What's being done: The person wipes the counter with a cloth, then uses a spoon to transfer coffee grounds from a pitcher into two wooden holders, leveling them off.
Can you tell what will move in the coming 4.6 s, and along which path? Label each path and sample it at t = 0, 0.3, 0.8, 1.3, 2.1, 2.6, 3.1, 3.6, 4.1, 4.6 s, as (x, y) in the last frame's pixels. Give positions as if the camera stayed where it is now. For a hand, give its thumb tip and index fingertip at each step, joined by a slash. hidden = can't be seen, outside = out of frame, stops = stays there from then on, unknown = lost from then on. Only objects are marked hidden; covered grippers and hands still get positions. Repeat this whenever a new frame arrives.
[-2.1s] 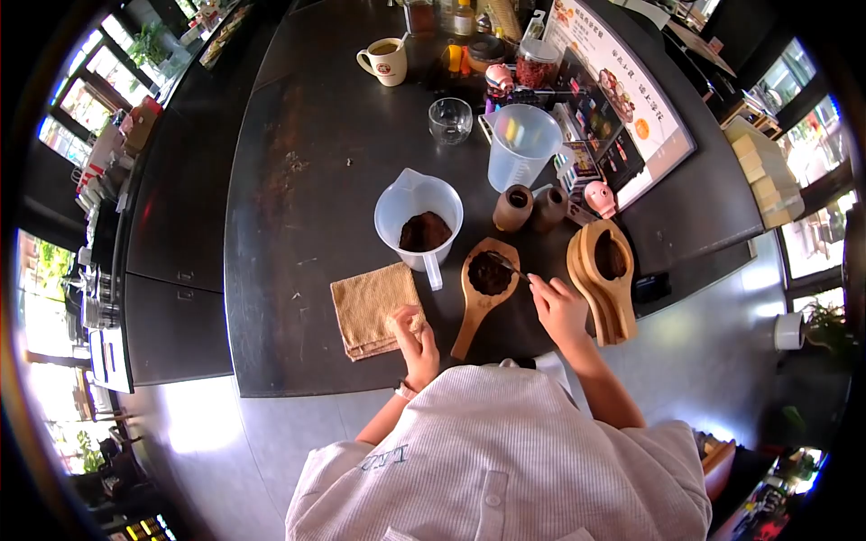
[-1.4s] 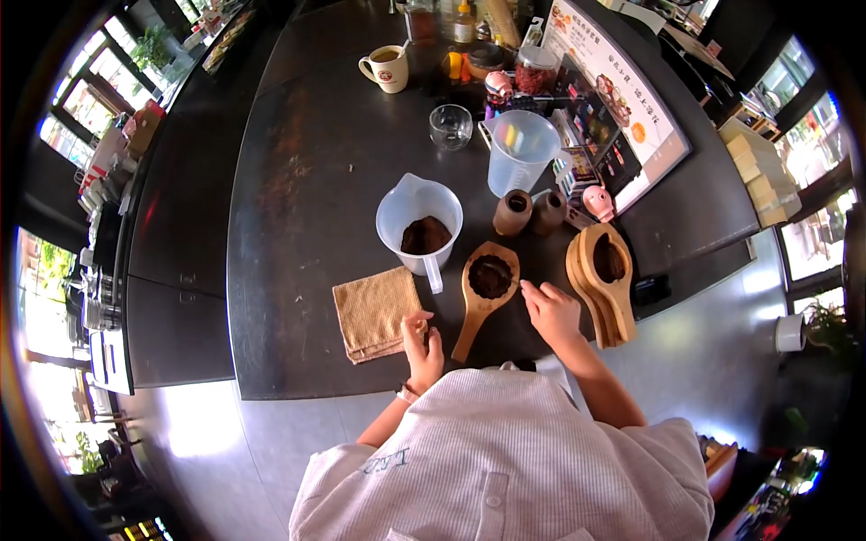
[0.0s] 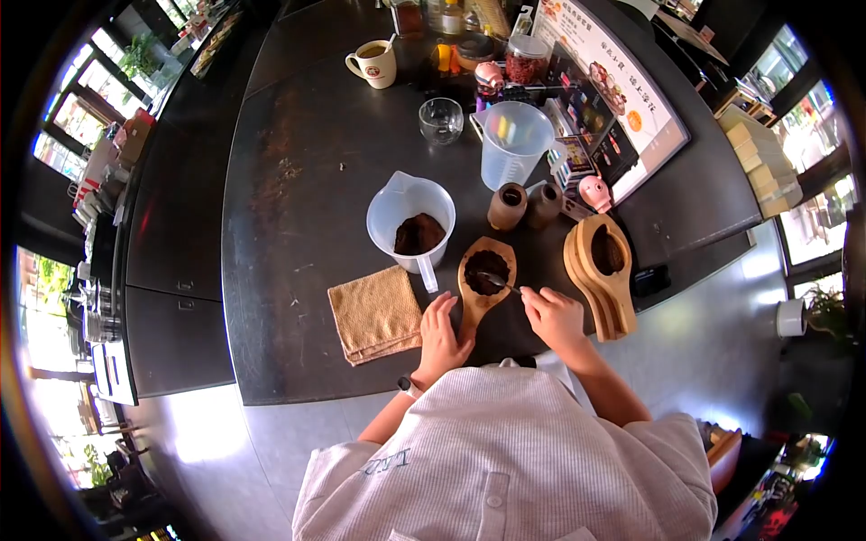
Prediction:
metal spoon: (499, 283) (509, 268) (508, 267) (507, 266) (510, 266) (511, 265) (635, 276) (632, 275) (556, 291) (542, 296)
wooden holder with flower-shaped cavity: (484, 280) (484, 281) (486, 280) (486, 280) (486, 279) (487, 280) (511, 279) (524, 278) (534, 336) (534, 336)
wooden holder with peach-shaped cavity: (608, 258) (608, 258) (608, 258) (608, 258) (608, 258) (608, 258) (610, 261) (607, 261) (525, 273) (521, 275)
right hand: (528, 300)/(526, 292) (536, 287)/(535, 278) (533, 289)/(528, 272) (528, 288)/(523, 272) (533, 286)/(526, 270) (536, 285)/(533, 273) (624, 295)/(624, 301) (613, 299)/(630, 297) (543, 316)/(559, 307) (537, 321)/(553, 310)

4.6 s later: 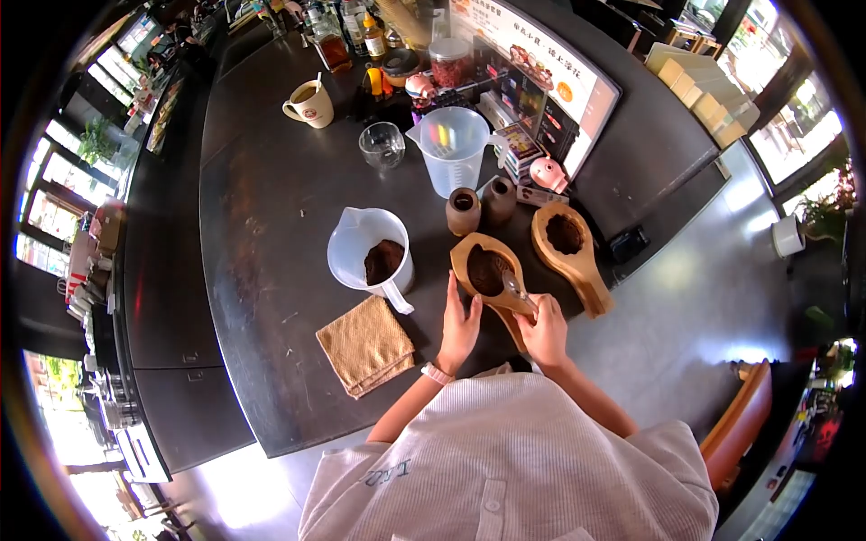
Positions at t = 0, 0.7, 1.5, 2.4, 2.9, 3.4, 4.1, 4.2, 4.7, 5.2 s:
metal spoon: (517, 289) (514, 264) (516, 267) (492, 273) (475, 277) (484, 258) (508, 254) (512, 261) (511, 266) (506, 266)
plastic pitcher with coffee grounds: (371, 253) (371, 253) (378, 257) (437, 298) (438, 294) (436, 280) (375, 261) (367, 256) (371, 255) (380, 258)
left hand: (479, 297)/(452, 270) (396, 328)/(385, 314) (393, 296)/(405, 320) (478, 354)/(457, 368) (466, 349)/(445, 364) (454, 325)/(437, 346) (376, 298)/(382, 319) (364, 294)/(376, 315) (370, 295)/(385, 313) (384, 303)/(390, 326)
right hand: (518, 315)/(531, 301) (536, 280)/(541, 276) (547, 282)/(537, 269) (469, 305)/(476, 302) (489, 278)/(492, 272) (507, 255)/(518, 261) (528, 253)/(530, 249) (529, 261)/(531, 257) (528, 268)/(528, 262) (537, 275)/(524, 262)

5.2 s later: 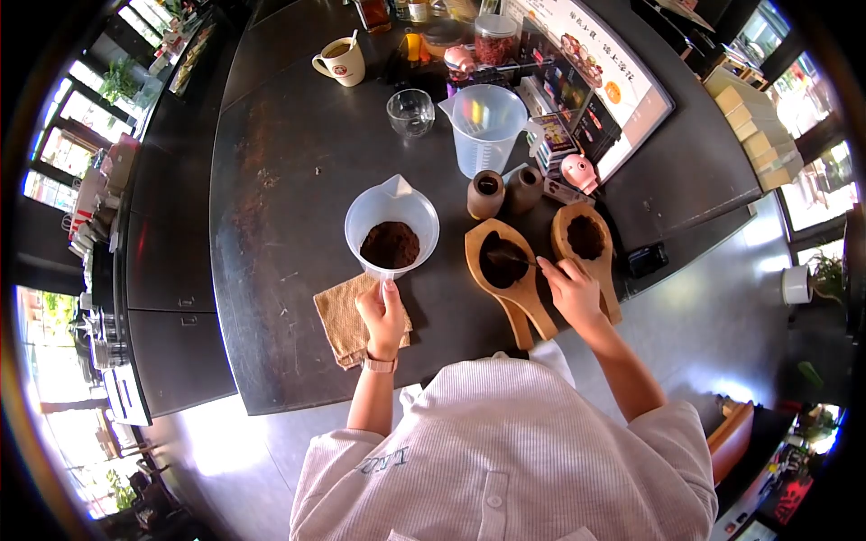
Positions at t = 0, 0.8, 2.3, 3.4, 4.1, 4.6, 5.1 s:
metal spoon: (521, 260) (529, 239) (499, 253) (502, 258) (515, 233) (527, 250) (520, 251)
plastic pitcher with coffee grounds: (391, 230) (396, 236) (461, 260) (459, 265) (428, 254) (391, 227) (391, 229)
left hand: (389, 279)/(391, 303) (393, 285)/(393, 308) (470, 322)/(454, 339) (463, 317)/(453, 337) (426, 303)/(430, 327) (383, 274)/(387, 280) (468, 313)/(453, 308)
right hand: (551, 275)/(540, 259) (555, 265)/(551, 255) (529, 260)/(524, 263) (533, 255)/(528, 251) (554, 232)/(546, 231) (553, 252)/(545, 252) (545, 257)/(543, 250)

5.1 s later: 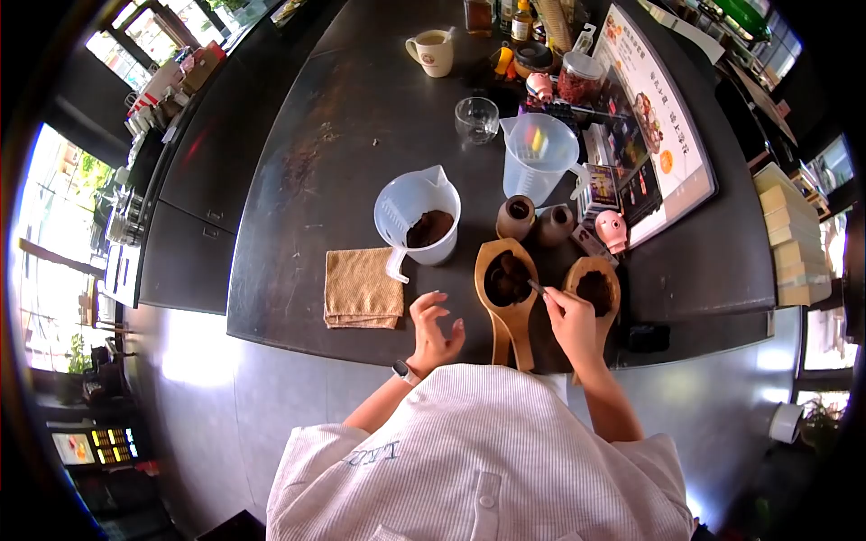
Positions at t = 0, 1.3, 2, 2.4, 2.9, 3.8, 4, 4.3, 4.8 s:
wooden holder with peach-shaped cavity: (507, 284) (489, 269) (496, 268) (499, 268) (497, 268) (497, 267) (497, 267) (502, 267) (517, 271)
left hand: (457, 320)/(443, 309) (505, 321)/(475, 262) stops
right hand: (548, 296)/(549, 289) (550, 311)/(551, 299) (554, 303)/(556, 290) (554, 303)/(555, 292) (547, 299)/(546, 288) (554, 295)/(554, 290) (548, 297)/(547, 296) (542, 299)/(544, 297) (553, 305)/(552, 308)

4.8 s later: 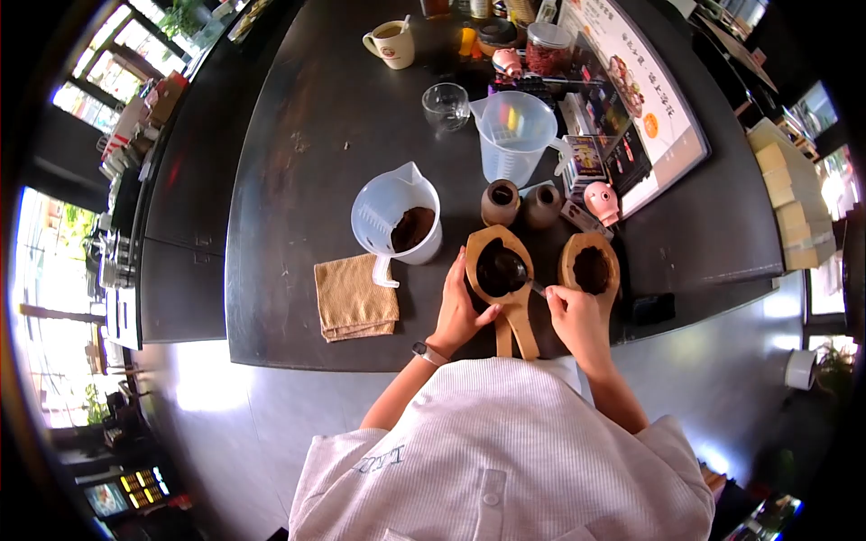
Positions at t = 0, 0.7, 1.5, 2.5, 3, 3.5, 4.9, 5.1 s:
metal spoon: (524, 280) (513, 291) (520, 275) (515, 272) (514, 285) (509, 268) (514, 272) (514, 280)
right hand: (550, 290)/(550, 292) (542, 301)/(541, 300) (547, 284)/(545, 285) (540, 282)/(538, 281) (534, 305)/(533, 288) (523, 295)/(520, 276) (528, 304)/(523, 283) (530, 309)/(525, 290)

